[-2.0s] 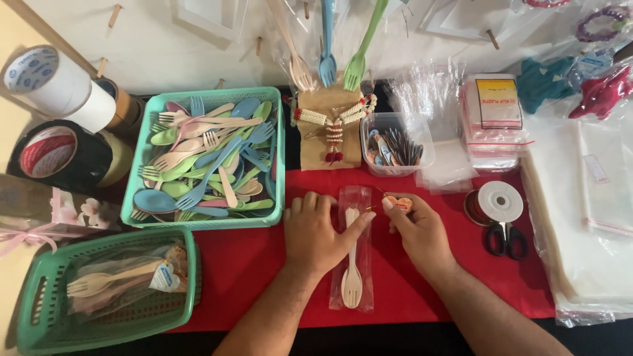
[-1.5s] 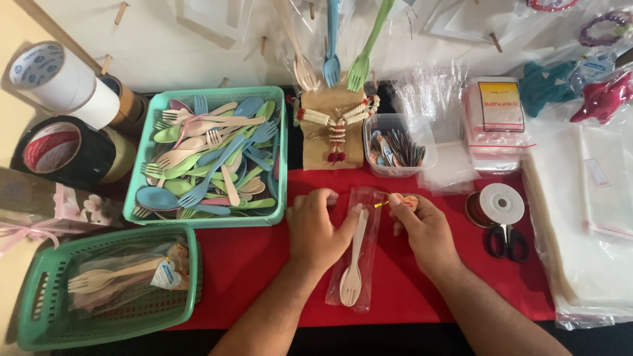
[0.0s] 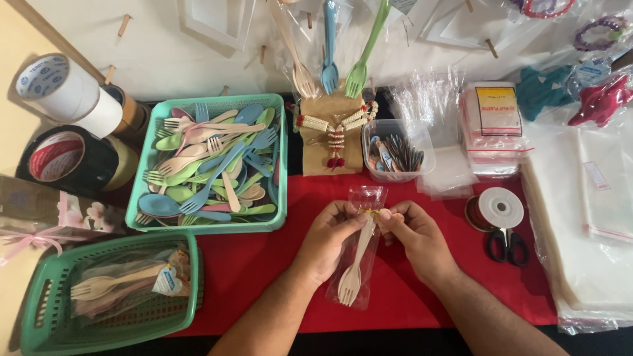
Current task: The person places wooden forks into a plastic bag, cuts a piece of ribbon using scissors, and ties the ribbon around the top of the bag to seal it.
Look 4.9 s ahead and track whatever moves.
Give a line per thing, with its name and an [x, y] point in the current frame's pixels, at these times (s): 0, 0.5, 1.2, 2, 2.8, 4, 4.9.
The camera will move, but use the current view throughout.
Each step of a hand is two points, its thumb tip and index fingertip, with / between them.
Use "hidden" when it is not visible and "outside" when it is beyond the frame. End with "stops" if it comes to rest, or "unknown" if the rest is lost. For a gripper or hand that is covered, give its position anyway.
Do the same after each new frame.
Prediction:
clear plastic bag with beige cutlery: [359, 248] [358, 253] [360, 255] [383, 259] [374, 263] [361, 260] [362, 261]
left hand: [360, 217]/[354, 213] [362, 221]/[359, 213] [365, 225]/[365, 215] [360, 214]/[369, 216] [359, 216]/[364, 219] [362, 217]/[370, 211] [370, 225]/[377, 215]

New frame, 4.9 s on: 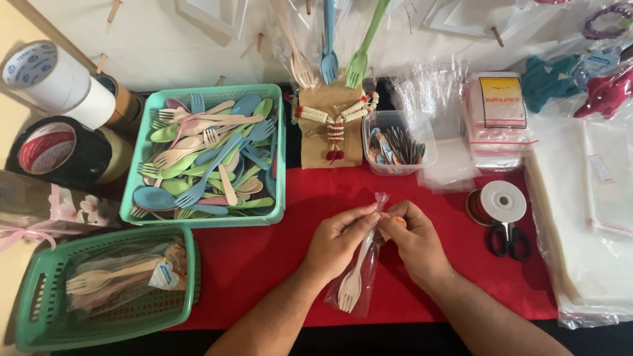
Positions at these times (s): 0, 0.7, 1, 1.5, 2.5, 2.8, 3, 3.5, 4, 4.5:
orange heart tag with gold twist tie: [394, 222] [373, 221] [374, 226] [366, 224] [369, 229] [366, 227] [366, 228] [374, 229] [379, 230] [381, 232]
left hand: [370, 220]/[376, 210] [361, 212]/[374, 209] [357, 212]/[370, 211] [350, 210]/[362, 209] [358, 215]/[371, 215] stops
right hand: [385, 218]/[389, 223] [395, 220]/[382, 225] [392, 224]/[384, 229] [384, 221]/[371, 210] [382, 219]/[374, 220] [385, 218]/[377, 220] [386, 220]/[376, 219] [383, 232]/[382, 220] stops

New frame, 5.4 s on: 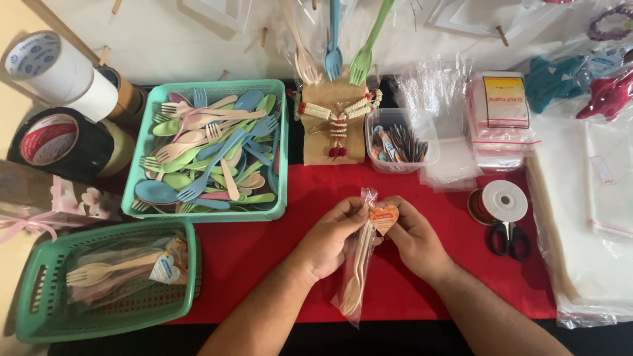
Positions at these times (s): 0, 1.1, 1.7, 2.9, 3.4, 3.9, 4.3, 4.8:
clear plastic bag with beige cutlery: [359, 257] [365, 258] [356, 263] [342, 258] stops
orange heart tag with gold twist tie: [383, 219] [391, 220] [398, 229] [382, 219] [386, 225] [396, 233] [398, 239] [393, 231]
left hand: [361, 208]/[370, 208] [366, 211]/[373, 208] [376, 231]/[380, 226] [356, 208]/[368, 208] [358, 212]/[370, 211] [367, 215]/[375, 214] [372, 226]/[379, 227] [371, 222]/[373, 223]
right hand: [384, 219]/[376, 211] [384, 223]/[377, 220] [389, 221]/[379, 229] [379, 232]/[390, 216] [388, 233]/[385, 221] [390, 224]/[375, 220] [386, 225]/[374, 228] [395, 207]/[378, 208]

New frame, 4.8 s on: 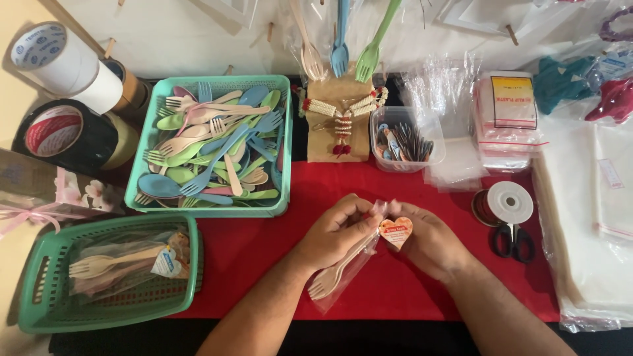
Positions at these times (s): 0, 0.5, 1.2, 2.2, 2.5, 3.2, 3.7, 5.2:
orange heart tag with gold twist tie: [396, 231] [396, 232] [395, 237] [396, 226] [395, 225] [393, 218] [389, 227] [393, 220]
left hand: [374, 222]/[376, 222] [376, 225]/[373, 223] [377, 227]/[373, 222] [370, 210]/[372, 210] [376, 219]/[375, 215] [369, 211]/[371, 217] [370, 208]/[369, 218] [372, 224]/[372, 216]
right hand: [399, 207]/[381, 208] [385, 223]/[374, 216] [383, 223]/[380, 225] [405, 206]/[403, 210] [402, 208]/[399, 207] [387, 210]/[375, 214] [391, 208]/[384, 211] [385, 215]/[379, 212]

